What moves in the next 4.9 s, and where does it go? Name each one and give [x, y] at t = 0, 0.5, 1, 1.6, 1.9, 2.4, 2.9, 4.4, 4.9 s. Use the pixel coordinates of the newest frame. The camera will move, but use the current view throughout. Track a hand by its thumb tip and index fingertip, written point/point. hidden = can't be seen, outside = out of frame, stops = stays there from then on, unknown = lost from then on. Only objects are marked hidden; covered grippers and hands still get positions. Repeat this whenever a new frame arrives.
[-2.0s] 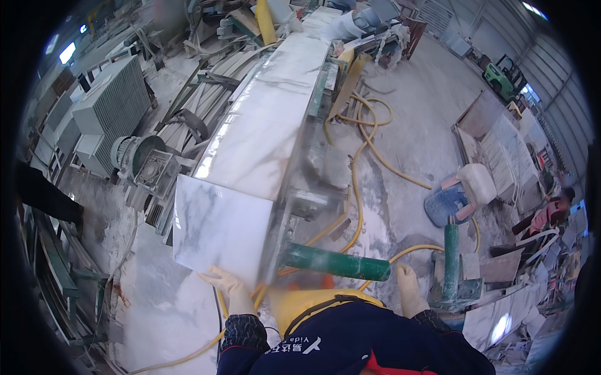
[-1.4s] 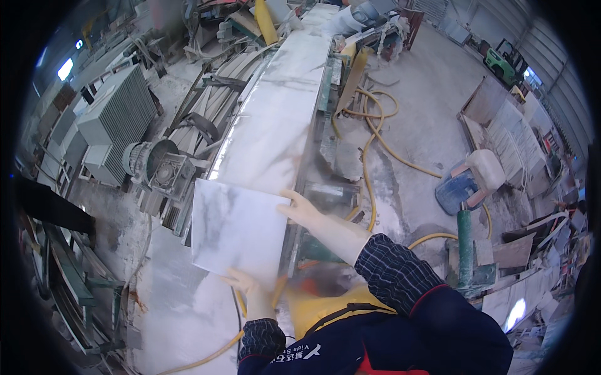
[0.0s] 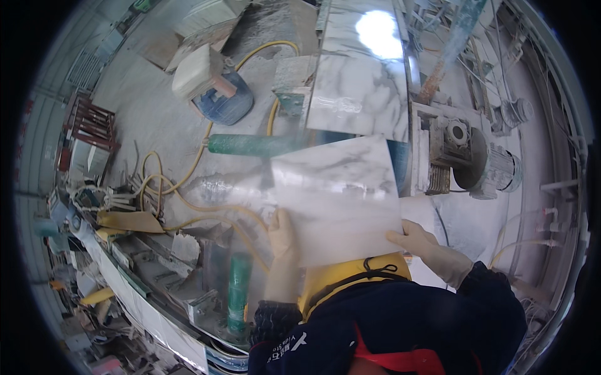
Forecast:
white marble tile with grey veins: [336, 199] [350, 192] [354, 182] [355, 176] [355, 174] [355, 173] [355, 169] [356, 152] [360, 154]
left hand: [281, 210]/[290, 210] [300, 184]/[306, 181] [304, 171]/[306, 170] [305, 164]/[309, 161] [307, 160]/[309, 159] [307, 161]/[305, 158] [307, 157]/[309, 156] [287, 197]/[291, 196] [272, 279]/[277, 279]
right hand: [387, 233]/[387, 229] [388, 233]/[386, 233] [390, 223]/[389, 222] [391, 215]/[389, 215] [390, 211]/[388, 211] [391, 211]/[389, 213] [391, 206]/[389, 211] [354, 123]/[365, 101] [360, 116]/[368, 97]

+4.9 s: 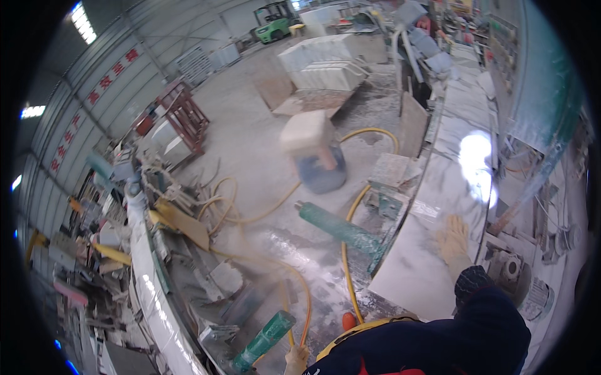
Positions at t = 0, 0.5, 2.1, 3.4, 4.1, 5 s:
white marble tile with grey veins: [427, 267] [426, 267] [429, 258] [431, 253] [433, 244] [432, 238]
left hand: [296, 343]/[299, 345] [289, 357]/[292, 357] [296, 345]/[296, 349] [289, 362]/[292, 362] [304, 372]/[306, 374] outside
right hand: [440, 234]/[451, 218] [449, 227]/[453, 213] [437, 238]/[447, 224] [439, 231]/[449, 217] [444, 221]/[450, 208] [384, 269]/[381, 257]

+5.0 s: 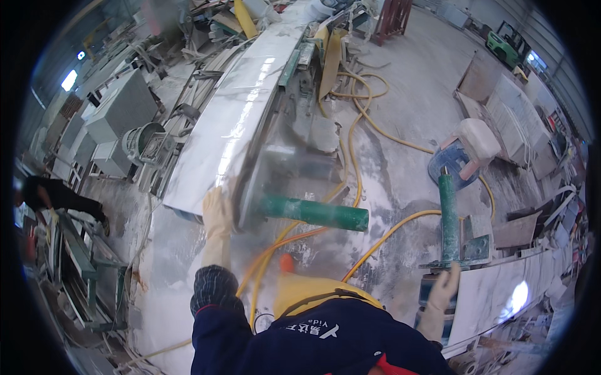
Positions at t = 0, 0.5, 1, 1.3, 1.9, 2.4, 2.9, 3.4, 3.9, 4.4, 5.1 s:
white marble tile with brown veins: [208, 178] [208, 178] [208, 178] [208, 178] [208, 178] [202, 189] [202, 185] [200, 192] [316, 215] [458, 277] [435, 310]
left hand: [226, 200]/[219, 188] [256, 151]/[248, 139] [238, 212]/[233, 193] [192, 224]/[180, 211] [197, 163]/[188, 154] [178, 219]/[169, 206] [211, 216]/[219, 212] [215, 203]/[216, 203] [264, 193]/[258, 191] [416, 225]/[407, 226] [441, 266]/[433, 263]
right hand: [445, 275]/[452, 266] [396, 286]/[403, 280] [346, 221]/[349, 211] [332, 214]/[335, 204] [359, 245]/[364, 238] [318, 213]/[321, 206] [238, 172]/[244, 168] [212, 200]/[213, 191] [324, 252]/[320, 228] [431, 321]/[422, 322] [406, 346]/[397, 346]

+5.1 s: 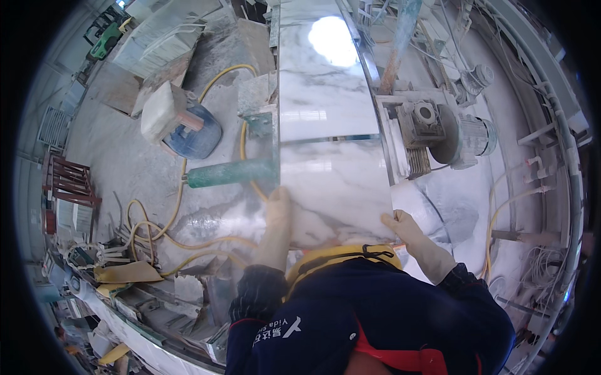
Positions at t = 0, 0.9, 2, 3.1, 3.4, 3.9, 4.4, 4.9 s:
white marble tile with brown veins: [335, 194] [335, 183] [331, 171] [336, 169] [341, 151] [341, 150] [341, 149] [346, 145]
left hand: [283, 188]/[283, 190] [285, 177]/[286, 178] [283, 213]/[287, 215] [279, 270]/[283, 268] [293, 305]/[296, 304] [291, 304]/[293, 303] [290, 307]/[295, 305] [289, 301]/[293, 299]
right hand: [383, 216]/[384, 219] [383, 206]/[384, 206] [326, 142]/[330, 120] [331, 129]/[332, 105] [332, 123]/[333, 99] [331, 119]/[332, 97] [336, 109]/[331, 96] [337, 106]/[332, 102]

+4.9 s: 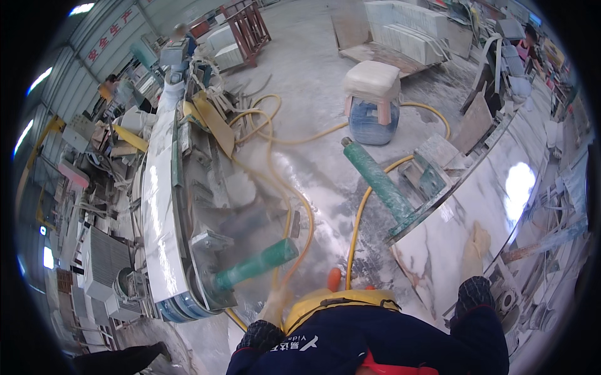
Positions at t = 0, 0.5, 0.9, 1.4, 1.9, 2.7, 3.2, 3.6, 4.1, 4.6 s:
white marble tile with brown veins: [449, 258] [449, 252] [449, 250] [449, 245] [452, 240] stops
left hand: [286, 285]/[289, 288] [288, 286]/[289, 289] [293, 279]/[294, 282] [331, 251]/[336, 252] [438, 263]/[433, 266] [399, 279]/[398, 282] [301, 282]/[305, 281] [195, 273]/[182, 266] [191, 254]/[185, 247] [197, 324]/[187, 315]
right hand: [475, 230]/[475, 224] [470, 236]/[476, 226] [466, 234]/[477, 223] [471, 225]/[478, 219] [435, 209]/[441, 202] [371, 221]/[370, 211] [318, 230]/[321, 230] [397, 274]/[402, 277] [355, 250]/[357, 251] [346, 252]/[349, 256]

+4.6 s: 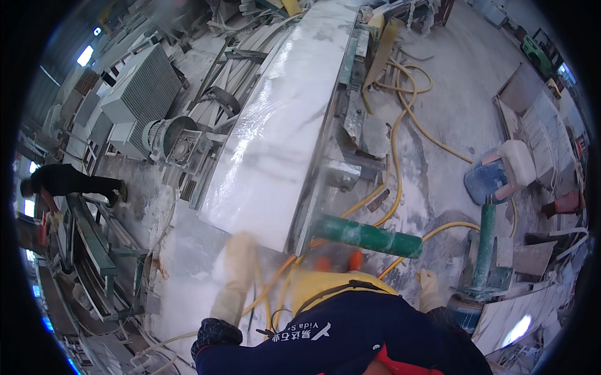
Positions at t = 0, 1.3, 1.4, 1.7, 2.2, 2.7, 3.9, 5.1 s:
white marble tile with a grey streak: [255, 202] [255, 202] [255, 202] [255, 202] [255, 202] [247, 212] [249, 211] [477, 319]
left hand: [251, 251]/[247, 234] [212, 228]/[207, 219] [220, 227]/[214, 218] [246, 224]/[236, 218] [233, 229]/[218, 232] [214, 224]/[204, 219] [238, 236]/[244, 232] [438, 258]/[432, 258]
right hand: [420, 270]/[416, 274] [398, 273]/[397, 272] [397, 273]/[396, 271] [395, 274]/[394, 273] [414, 286]/[412, 292] [418, 278]/[414, 281] [293, 185]/[298, 173] [441, 350]/[448, 335]

